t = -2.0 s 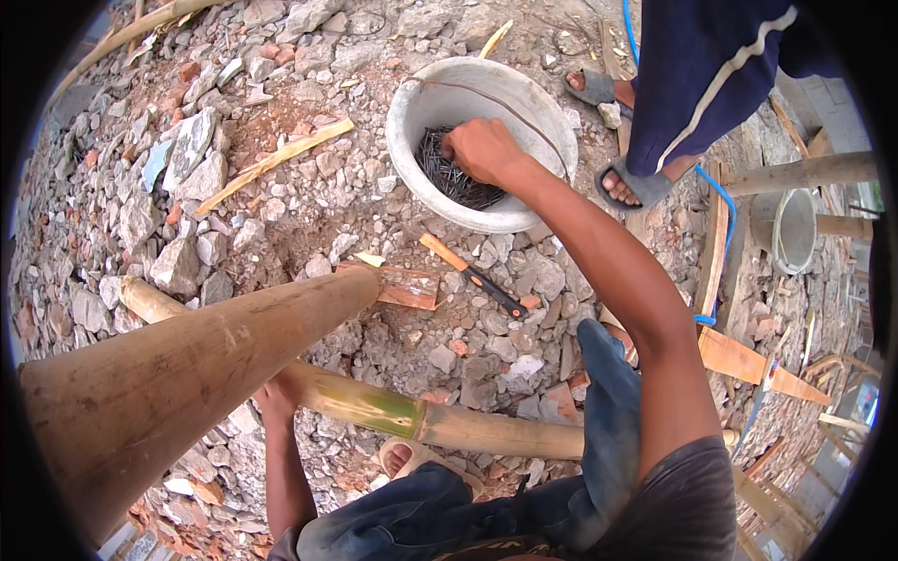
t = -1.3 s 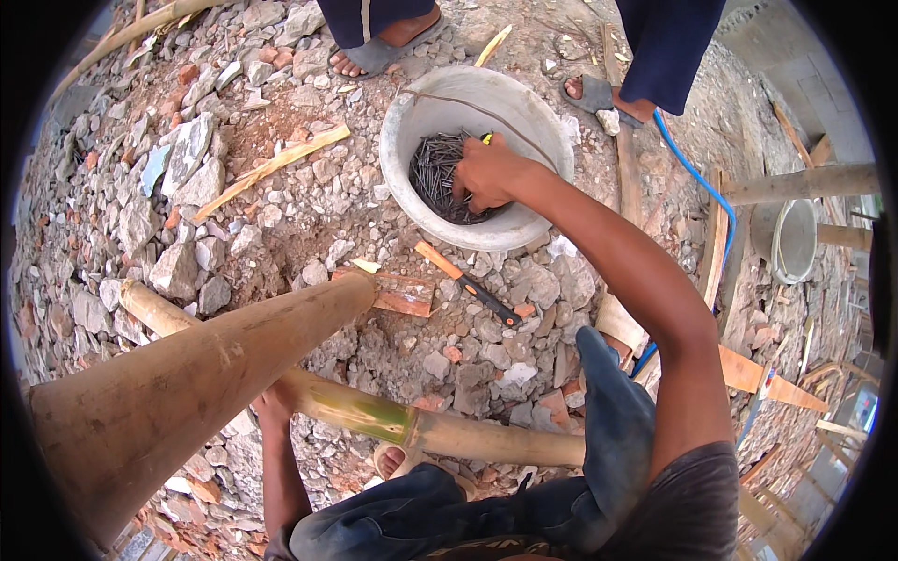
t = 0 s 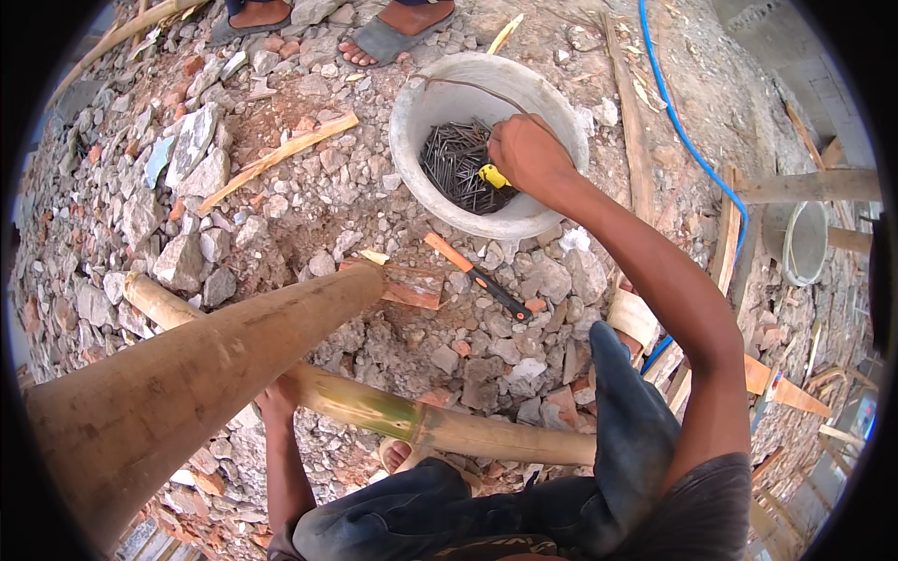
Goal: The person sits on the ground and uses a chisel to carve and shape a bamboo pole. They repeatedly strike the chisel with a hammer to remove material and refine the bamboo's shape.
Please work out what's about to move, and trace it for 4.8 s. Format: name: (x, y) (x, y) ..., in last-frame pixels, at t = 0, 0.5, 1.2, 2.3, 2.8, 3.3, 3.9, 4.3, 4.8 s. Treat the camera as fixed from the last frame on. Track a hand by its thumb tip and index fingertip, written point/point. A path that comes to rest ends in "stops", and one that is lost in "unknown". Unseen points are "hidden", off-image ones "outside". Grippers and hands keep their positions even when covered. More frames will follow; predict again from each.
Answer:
steel nail: hidden hidden (455, 173) (392, 381) hidden hidden hidden hidden hidden
steel nail: hidden hidden hidden hidden hidden hidden (488, 111) (469, 184) (444, 301)
left hand: (248, 362)/(257, 340) (255, 361)/(265, 337) (254, 361)/(266, 341) (427, 379)/(439, 354) (522, 229)/(506, 192) (503, 229)/(499, 203) (507, 225)/(503, 199) (533, 362)/(524, 336) (425, 403)/(423, 382)
right hand: (497, 151)/(504, 152) (470, 167)/(471, 167) (482, 167)/(488, 173) (562, 135)/(554, 119) (488, 139)/(479, 140) (470, 146)/(463, 148) (492, 92)/(495, 90) (488, 162)/(480, 146) (455, 304)/(457, 296)

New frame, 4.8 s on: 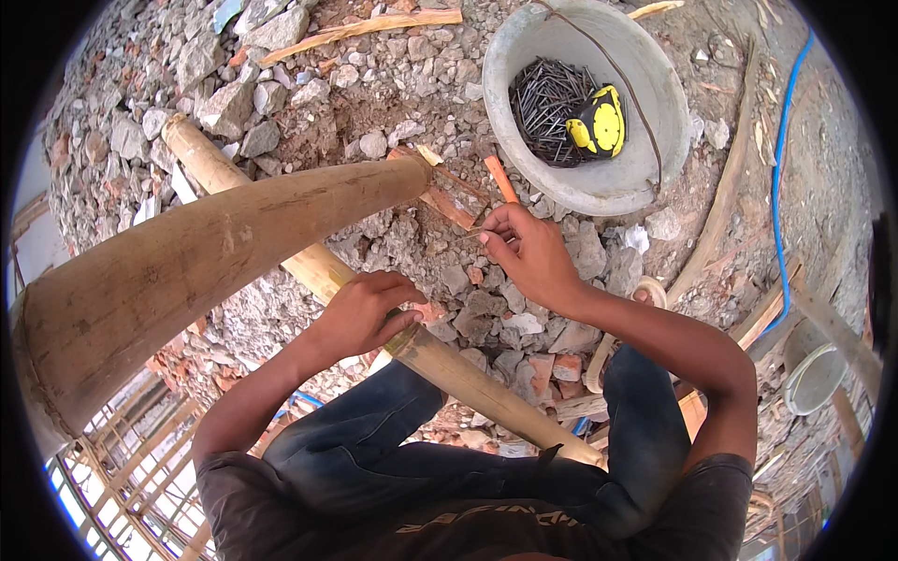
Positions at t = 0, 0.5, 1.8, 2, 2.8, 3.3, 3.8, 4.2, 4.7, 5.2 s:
hammer with orange and black handle: (502, 185) (502, 185) (502, 185) (502, 185) (493, 177) (521, 251) (521, 296) (519, 288) (510, 304) (506, 294)
steel nail: (476, 231) (434, 269) hidden hidden hidden hidden hidden hidden hidden hidden
left hand: (416, 319)/(423, 298) (426, 275)/(426, 265) (393, 246)/(395, 233) (389, 243)/(389, 231) (376, 256)/(373, 243) (414, 230)/(421, 219) (434, 203)/(440, 192) (438, 172)/(444, 166) (437, 172)/(442, 168) (432, 162)/(429, 159)
right hand: (485, 239)/(491, 231) (443, 281)/(452, 267) unknown

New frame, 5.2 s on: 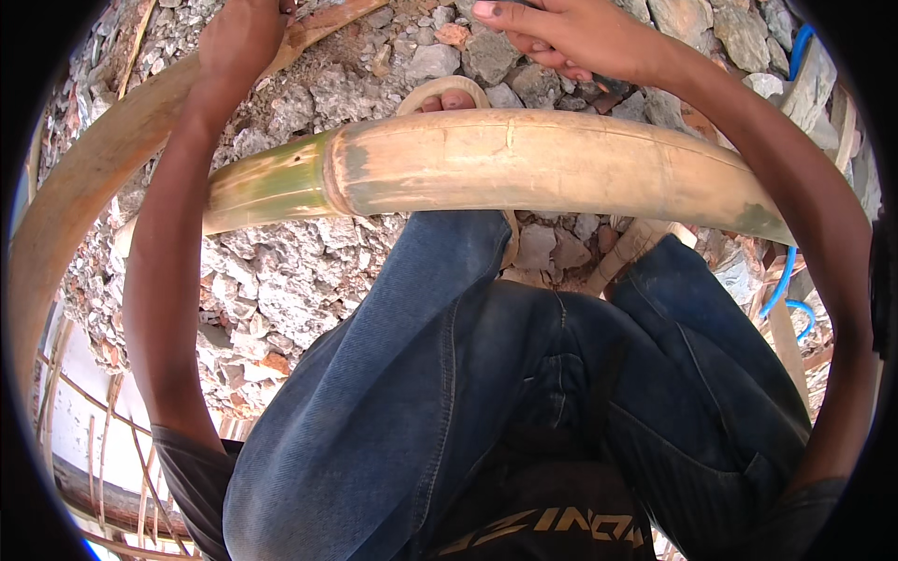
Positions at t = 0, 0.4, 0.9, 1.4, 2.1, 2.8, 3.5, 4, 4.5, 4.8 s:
hammer with orange and black handle: outside outside outside outside outside (387, 25) (376, 24) (369, 22) (371, 28) (371, 32)
left hand: (274, 13)/(271, 16) (267, 8)/(267, 12) (280, 12)/(276, 12) (283, 14)/(279, 10) (286, 18)/(285, 13) (280, 22)/(258, 29) stops
right hand: (479, 20)/(486, 36) (474, 20)/(487, 39) (454, 2)/(464, 17) (439, 7)/(443, 13) (438, 5)/(443, 9) (392, 38)/(420, 40) (383, 45)/(408, 44) (377, 45)/(401, 46) stops

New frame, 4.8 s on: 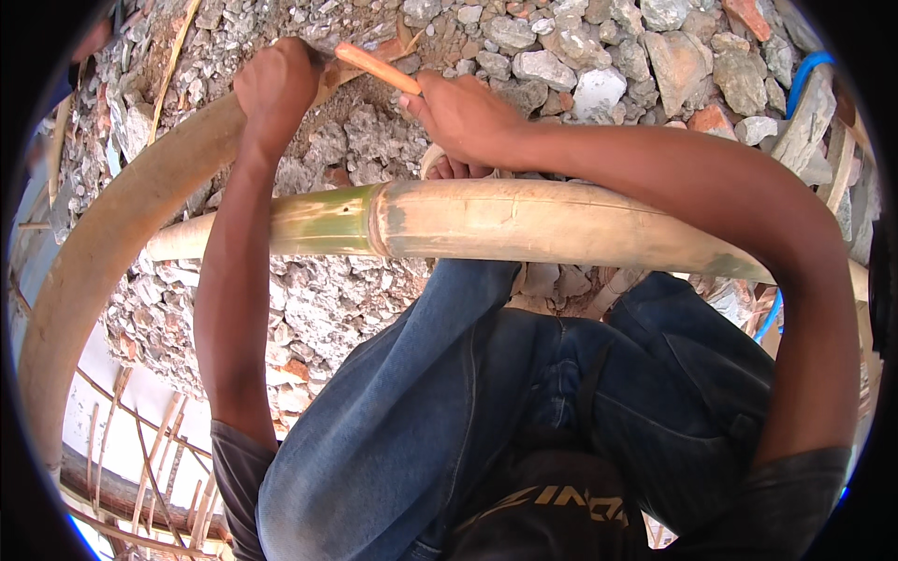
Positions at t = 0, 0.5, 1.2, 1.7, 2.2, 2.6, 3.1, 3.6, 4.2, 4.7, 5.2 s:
hammer with orange and black handle: (400, 80) (399, 74) (399, 84) (403, 75) (406, 67) (424, 51) (433, 62) (424, 62) (423, 76) (421, 61) (415, 80)
left hand: (316, 59)/(295, 63) (318, 60)/(303, 61) (316, 63)/(302, 62) (314, 62)/(306, 61) (316, 64)/(308, 63) (315, 62)/(313, 65) (316, 69)/(307, 46) (152, 259)/(136, 226) (135, 248)/(108, 202) (128, 242)/(111, 195) (128, 243)/(111, 194)
right hand: (402, 98)/(430, 100) (403, 95)/(430, 96) (399, 101)/(429, 103) (409, 97)/(433, 102) (406, 93)/(431, 95) (432, 66)/(456, 76) (444, 75)/(465, 83) (435, 77)/(460, 89) (432, 93)/(450, 98) (424, 97)/(441, 101) (421, 98)/(445, 101)

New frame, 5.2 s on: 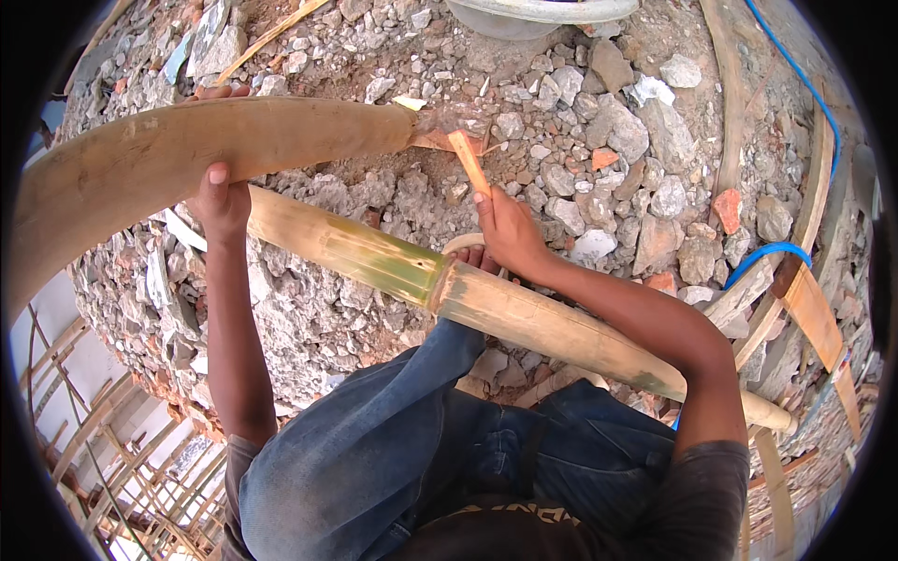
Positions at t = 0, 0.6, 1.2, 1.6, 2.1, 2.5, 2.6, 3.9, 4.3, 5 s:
hammer with orange and black handle: (477, 178) (494, 163) (485, 176) (509, 168) (484, 181) (494, 181) (513, 181) (580, 190) (606, 208) (586, 207)
left hand: (217, 165)/(198, 96) (222, 164)/(199, 92) (218, 166)/(203, 95) (217, 161)/(202, 94) (219, 166)/(202, 95) (220, 167)/(201, 98) (218, 166)/(202, 95) (426, 179)/(427, 178) (435, 179)/(429, 178) (429, 171)/(433, 167)
right hand: (476, 195)/(487, 204) (496, 173)/(490, 195) (484, 168)/(475, 192) (512, 180)/(520, 190) (485, 202)/(497, 206) (490, 199)/(498, 205) (499, 199)/(501, 205) (575, 208)/(584, 213) (596, 227)/(605, 231) (577, 228)/(591, 227)

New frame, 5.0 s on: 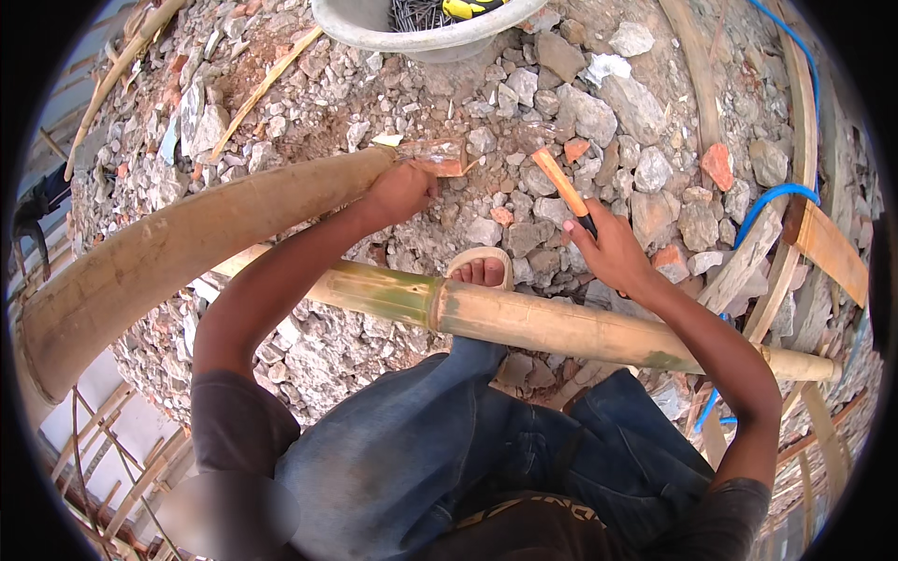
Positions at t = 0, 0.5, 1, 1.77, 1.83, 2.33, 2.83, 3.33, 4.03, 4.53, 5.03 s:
hammer with orange and black handle: (574, 202) (582, 206) (583, 209) (538, 198) (537, 195) (467, 184) (463, 197) (456, 197) (469, 194) (469, 214) (511, 190)
left hand: (426, 198)/(429, 193) (419, 206)/(416, 202) (413, 159)/(421, 155) (394, 154)/(393, 154) (393, 152)/(392, 152) (390, 146)/(379, 147) (391, 156)/(380, 150) (389, 156)/(383, 151) (390, 153)/(384, 152) (392, 157)/(383, 152) (393, 160)/(390, 157)
right hand: (568, 224)/(583, 220) (574, 228)/(595, 226) (572, 233)/(593, 226) (527, 215)/(535, 214) (521, 213)/(527, 211) (470, 203)/(484, 205) (467, 218)/(480, 221) (458, 218)/(472, 224) (468, 217)/(479, 219) (473, 226)/(483, 223) (514, 212)/(523, 214)

